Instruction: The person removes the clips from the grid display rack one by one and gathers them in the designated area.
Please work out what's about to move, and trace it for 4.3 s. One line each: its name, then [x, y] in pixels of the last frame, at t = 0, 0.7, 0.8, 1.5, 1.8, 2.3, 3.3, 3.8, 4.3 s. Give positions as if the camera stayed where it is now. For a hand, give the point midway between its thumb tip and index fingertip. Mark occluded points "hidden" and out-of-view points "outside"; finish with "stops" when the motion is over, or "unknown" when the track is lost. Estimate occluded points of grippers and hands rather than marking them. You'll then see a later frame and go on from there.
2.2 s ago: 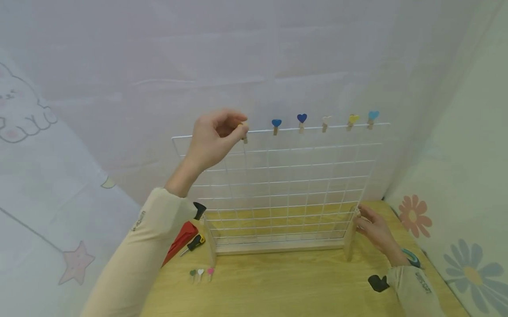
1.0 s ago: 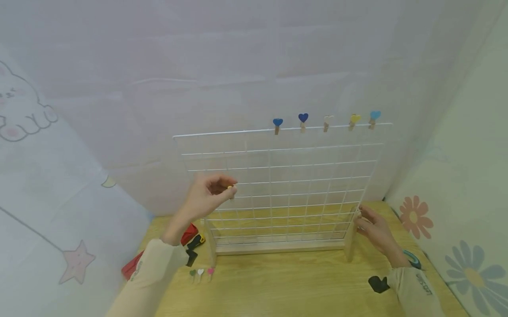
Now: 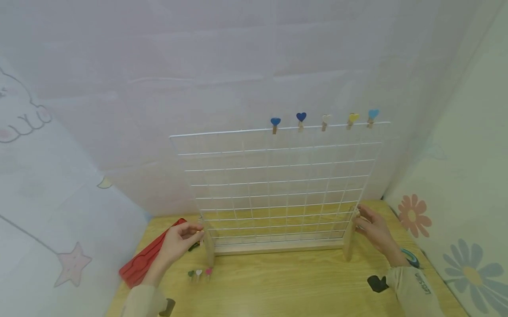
yellow heart wooden clip: [199, 235] [184, 259] [183, 262] [183, 275] stops
left hand: [197, 232] [182, 254] [181, 257] [178, 268] [179, 273] [178, 273] [173, 263] [185, 241] [203, 213]

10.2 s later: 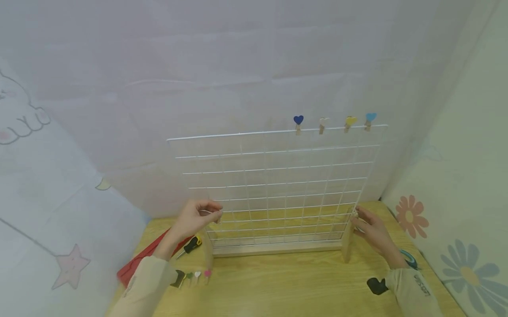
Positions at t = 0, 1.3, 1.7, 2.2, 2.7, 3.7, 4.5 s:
blue heart wooden clip: [217, 217] [173, 271] [171, 280] stops
left hand: [216, 212] [169, 266] [166, 275] [169, 275] [168, 272] [206, 214] [244, 150]

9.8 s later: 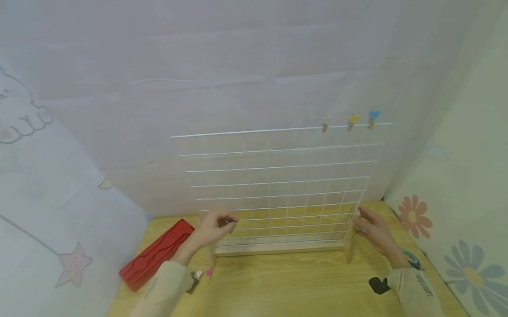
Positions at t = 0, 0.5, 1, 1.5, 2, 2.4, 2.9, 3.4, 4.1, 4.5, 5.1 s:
navy heart wooden clip: [230, 229] [217, 254] [199, 274] [174, 283] [169, 280] [168, 281] [169, 280] [167, 279] [167, 279] hidden hidden
left hand: [231, 224] [214, 246] [197, 266] [171, 274] [161, 274] [162, 275] [162, 274] [158, 268] [186, 207] [225, 189] [276, 162]

